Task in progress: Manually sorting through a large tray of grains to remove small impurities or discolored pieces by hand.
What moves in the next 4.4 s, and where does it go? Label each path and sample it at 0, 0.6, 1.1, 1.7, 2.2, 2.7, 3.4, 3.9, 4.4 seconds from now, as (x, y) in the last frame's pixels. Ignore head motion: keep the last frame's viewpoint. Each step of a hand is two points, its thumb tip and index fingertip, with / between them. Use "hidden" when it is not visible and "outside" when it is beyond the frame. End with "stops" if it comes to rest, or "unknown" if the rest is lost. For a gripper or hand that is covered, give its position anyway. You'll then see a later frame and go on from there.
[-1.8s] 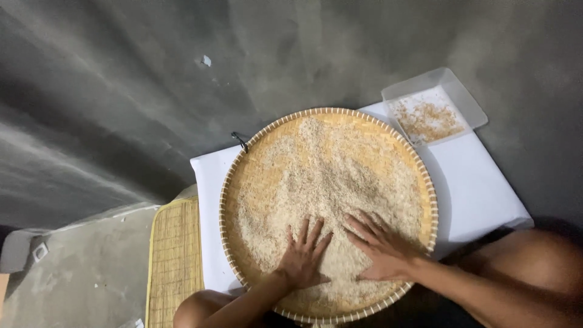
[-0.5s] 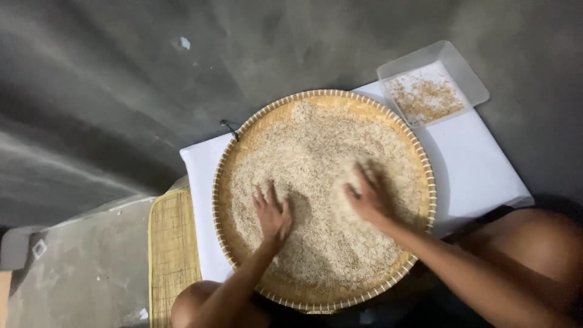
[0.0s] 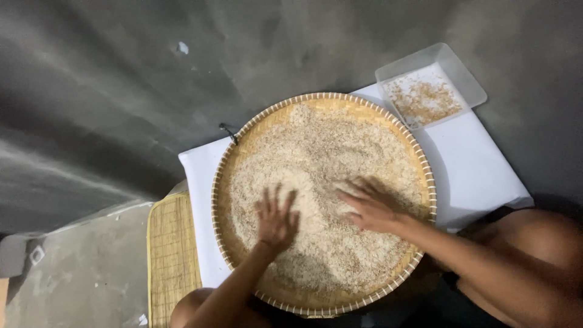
left hand: (299, 211)/(297, 189) (283, 158)/(277, 147) (314, 193)/(309, 183) (288, 199)/(269, 181) (288, 146)/(279, 125) (303, 146)/(304, 142) (335, 288)/(333, 235) (309, 219)/(318, 179) (289, 223)/(296, 195)
right hand: (343, 212)/(328, 186) (322, 166)/(324, 152) (327, 206)/(321, 182) (362, 195)/(364, 157) (337, 145)/(335, 109) (331, 174)/(321, 150) (377, 275)/(353, 221) (351, 213)/(341, 180) (372, 199)/(358, 187)

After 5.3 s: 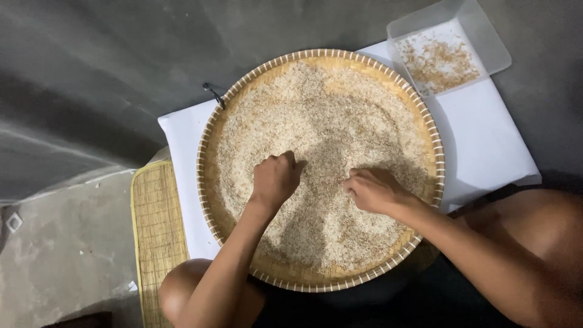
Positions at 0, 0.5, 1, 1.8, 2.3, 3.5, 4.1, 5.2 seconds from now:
left hand: (302, 167)/(291, 173) (301, 167)/(289, 173) (302, 153)/(298, 167) (304, 158)/(310, 166) (324, 178)/(324, 176) (287, 160)/(293, 162) (299, 166)/(308, 163) (321, 192)/(321, 191)
right hand: (355, 190)/(356, 196) (354, 198)/(354, 201) (344, 195)/(343, 198) (353, 159)/(359, 158) (353, 158)/(350, 145) (345, 189)/(339, 187) (342, 170)/(339, 170) (352, 170)/(344, 168)

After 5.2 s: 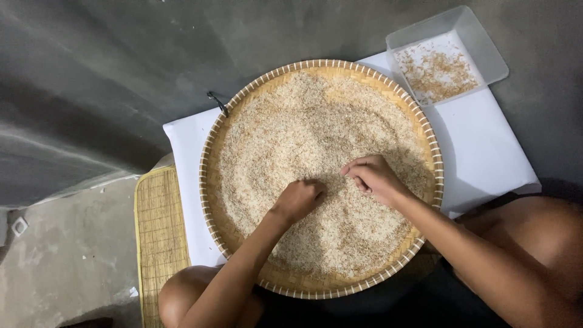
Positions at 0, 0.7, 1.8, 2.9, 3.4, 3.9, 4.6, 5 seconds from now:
left hand: (321, 196)/(321, 195) (286, 171)/(284, 164) (285, 167)/(287, 163) (287, 161)/(291, 161) (295, 154)/(293, 167) (294, 154)/(294, 166) (287, 145)/(288, 157) (287, 147)/(288, 159)
right hand: (351, 173)/(343, 172) (346, 189)/(345, 193) (346, 173)/(340, 174) (342, 167)/(334, 167) (332, 185)/(324, 181) (322, 201)/(319, 199) (339, 192)/(334, 195) (332, 202)/(330, 204)

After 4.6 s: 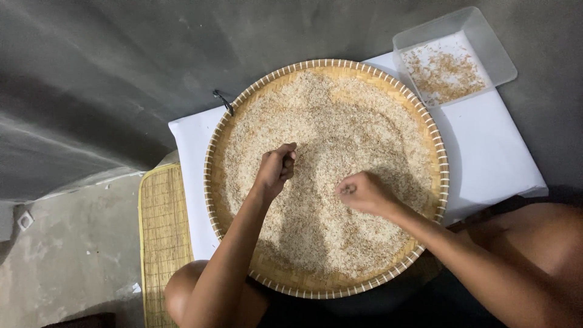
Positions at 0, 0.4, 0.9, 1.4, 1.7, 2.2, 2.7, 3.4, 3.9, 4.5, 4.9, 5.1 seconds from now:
left hand: (295, 145)/(295, 157) (294, 147)/(296, 158) (288, 144)/(288, 154) (290, 143)/(290, 154) (291, 144)/(292, 154) (291, 144)/(290, 155) (291, 144)/(291, 155) (300, 150)/(302, 160) (308, 192)/(314, 190) (298, 165)/(303, 163) (293, 166)/(293, 163) (294, 166)/(295, 162)
right hand: (345, 193)/(340, 196) (338, 203)/(336, 205) (361, 174)/(358, 175) (345, 197)/(342, 200) (350, 203)/(353, 212) (362, 178)/(356, 176) (347, 199)/(342, 198) (354, 177)/(353, 176) (356, 179)/(350, 173) (352, 173)/(345, 170) (341, 176)/(337, 172) (342, 174)/(339, 173)

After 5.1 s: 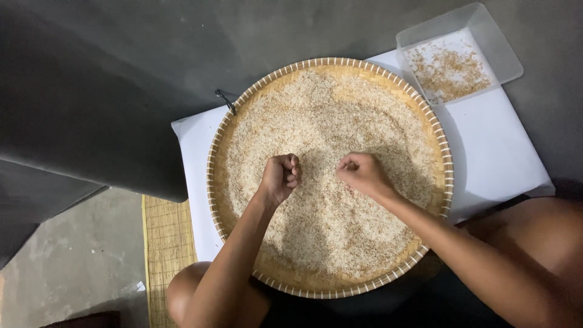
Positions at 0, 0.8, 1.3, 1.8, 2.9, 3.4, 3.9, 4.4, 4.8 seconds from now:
left hand: (293, 165)/(294, 161) (321, 189)/(322, 189) (314, 171)/(317, 168) (303, 154)/(306, 158) (296, 160)/(300, 162) (301, 153)/(299, 148) (304, 148)/(305, 146) (286, 133)/(282, 148) (280, 131)/(278, 149)
right hand: (341, 172)/(338, 171) (344, 171)/(347, 180) (339, 186)/(336, 181) (353, 163)/(351, 163) (348, 170)/(342, 166) (347, 168)/(339, 166) (347, 170)/(339, 167) (343, 168)/(337, 164) (343, 154)/(341, 151)

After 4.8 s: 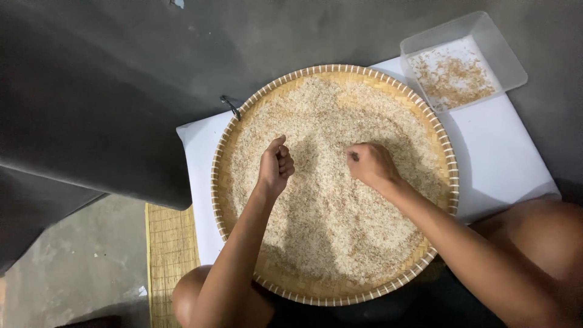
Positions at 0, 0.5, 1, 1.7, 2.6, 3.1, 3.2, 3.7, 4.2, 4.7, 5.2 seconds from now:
left hand: (283, 136)/(281, 154) (284, 137)/(282, 154) (282, 137)/(282, 154) (282, 139)/(281, 153) (283, 139)/(283, 152) (300, 172)/(304, 165) (302, 173)/(305, 166) (302, 159)/(307, 163) (264, 144)/(270, 146) (269, 144)/(274, 146) (342, 102)/(351, 115)
right hand: (345, 159)/(343, 156) (340, 154)/(340, 152) (344, 156)/(338, 152) (358, 140)/(356, 140) (344, 143)/(344, 146) (353, 148)/(346, 143) (352, 147)/(346, 143) (361, 147)/(353, 146) (358, 155)/(352, 154) (366, 140)/(364, 139) (416, 109)/(411, 101)

